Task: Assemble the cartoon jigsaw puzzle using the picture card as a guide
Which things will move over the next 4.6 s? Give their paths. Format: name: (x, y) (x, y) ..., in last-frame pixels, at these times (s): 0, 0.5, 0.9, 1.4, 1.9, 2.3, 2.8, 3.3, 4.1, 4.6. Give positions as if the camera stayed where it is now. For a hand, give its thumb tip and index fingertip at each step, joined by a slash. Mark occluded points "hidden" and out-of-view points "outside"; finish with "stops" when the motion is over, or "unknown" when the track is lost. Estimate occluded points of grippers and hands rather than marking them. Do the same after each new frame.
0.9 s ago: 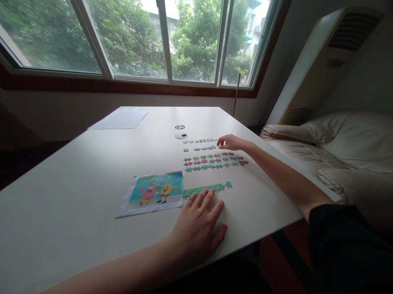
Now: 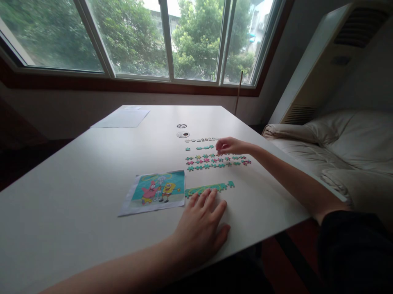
cartoon picture card: (155, 191) (155, 191) (155, 191) (155, 191) (155, 191) (155, 191) (155, 191) (155, 191) (155, 191) (147, 187)
teal puzzle piece: (218, 154) (231, 175) (227, 183) (226, 183) (226, 184) (227, 183) (230, 183) (228, 183) hidden hidden
left hand: (228, 227)/(226, 206) (227, 226)/(224, 206) (228, 226)/(225, 206) (227, 226)/(225, 206) (227, 226)/(225, 206) (228, 226)/(224, 206) (227, 226)/(224, 206) (228, 226)/(225, 206) (208, 209)/(210, 192) (161, 197)/(163, 183)
right hand: (218, 154)/(217, 151) (233, 176)/(227, 172) (228, 186)/(225, 183) (226, 185)/(226, 183) (227, 185)/(227, 183) (228, 186)/(226, 181) (231, 191)/(230, 181) (229, 188)/(228, 182) (228, 185)/(228, 182) (230, 189)/(228, 183)

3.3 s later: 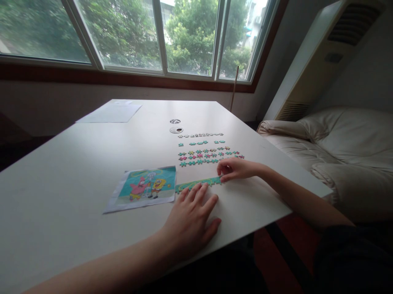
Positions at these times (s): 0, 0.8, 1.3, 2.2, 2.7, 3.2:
cartoon picture card: (143, 188) (143, 188) (136, 183) (128, 188) stops
joined strip of green puzzle pieces: (198, 182) (202, 182) (200, 184) (201, 174) stops
left hand: (219, 220)/(217, 201) (200, 204)/(201, 187) (152, 193)/(154, 179) (177, 202)/(184, 188) (175, 196)/(178, 180) (104, 180)/(102, 166)
right hand: (222, 182)/(221, 177) (221, 180)/(221, 177) (222, 184)/(221, 178) (220, 175)/(219, 170) stops

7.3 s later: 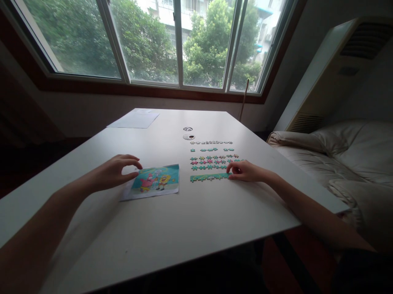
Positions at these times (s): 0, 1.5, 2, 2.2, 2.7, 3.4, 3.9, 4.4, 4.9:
teal puzzle piece: (203, 150) (203, 150) (203, 150) (202, 162) (212, 197) (213, 193) stops
left hand: (143, 175)/(141, 171) (182, 193)/(189, 184) stops
right hand: (230, 179)/(229, 175) (206, 152)/(204, 149) (204, 153)/(203, 151) (206, 165)/(205, 162) (219, 199)/(215, 196) (218, 195)/(216, 191) (230, 144)/(227, 144) (226, 144)/(224, 143) (222, 143)/(221, 142)

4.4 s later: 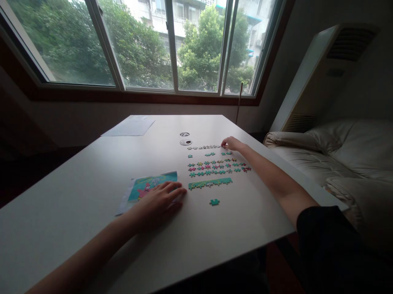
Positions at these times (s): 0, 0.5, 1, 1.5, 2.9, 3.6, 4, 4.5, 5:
pale green corner puzzle piece: (223, 146) (221, 146) (204, 204) stops
pale green puzzle piece: (200, 148) (200, 148) (200, 148) (200, 148) (200, 148) (200, 148) (198, 149) (228, 195) (229, 197)
left hand: (180, 202)/(188, 193) (180, 201)/(187, 193) (181, 202)/(188, 194) (180, 202)/(187, 194) (180, 202)/(188, 193) (180, 202)/(188, 193) (180, 202)/(188, 193) (187, 208)/(194, 198) (199, 229)/(208, 215)
right hand: (224, 148)/(222, 147) (220, 148)/(219, 146) (208, 205)/(205, 203) (207, 153)/(206, 153) (201, 152)/(200, 149) (202, 152)/(199, 149) (201, 151)/(197, 149) (233, 198)/(225, 197) (234, 202)/(229, 194)

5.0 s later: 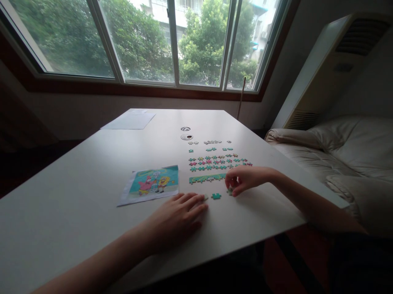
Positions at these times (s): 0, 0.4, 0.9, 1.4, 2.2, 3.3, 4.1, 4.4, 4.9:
teal puzzle piece: (216, 196) (216, 196) (216, 196) (216, 196) (216, 196) (222, 197) (218, 198) (220, 198) (223, 183)
pale green corner puzzle piece: (206, 198) (204, 198) (202, 202) (200, 206) (194, 205) stops
left hand: (199, 221)/(208, 209) (201, 220)/(207, 200) (203, 223)/(211, 205) (198, 230)/(202, 214) (214, 234)/(220, 213) (226, 235)/(229, 213) (226, 235)/(230, 225) (228, 234)/(229, 224) (233, 233)/(240, 214)
right hand: (235, 197)/(230, 189) (233, 197)/(230, 190) (234, 197)/(230, 191) (238, 202)/(236, 192) (237, 200)/(234, 191) (232, 201)/(226, 192) (223, 200)/(221, 196) (224, 200)/(223, 197) (226, 185)/(224, 184)

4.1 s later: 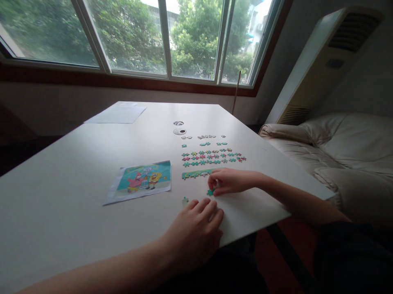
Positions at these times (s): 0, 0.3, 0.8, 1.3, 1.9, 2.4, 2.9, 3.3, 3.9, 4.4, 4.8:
teal puzzle piece: (211, 193) (212, 194) (216, 178) (216, 180) (220, 184) stops
left hand: (218, 230)/(222, 219) (220, 228)/(221, 219) (225, 227)/(233, 208) (224, 227)/(232, 207) (225, 227)/(230, 206) (225, 227)/(229, 207) (225, 227)/(230, 208) (225, 227)/(230, 208) (225, 227)/(229, 208) (218, 225)/(222, 214) (187, 196)/(191, 195)
right hand: (216, 195)/(213, 191) (217, 195)/(215, 192) (219, 180)/(217, 179) (220, 181)/(216, 180) (223, 181)/(219, 184) (221, 184)/(216, 187) (219, 187)/(214, 185) (219, 187)/(215, 184) (219, 187)/(216, 184) (218, 188)/(216, 185) (226, 151)/(224, 151)

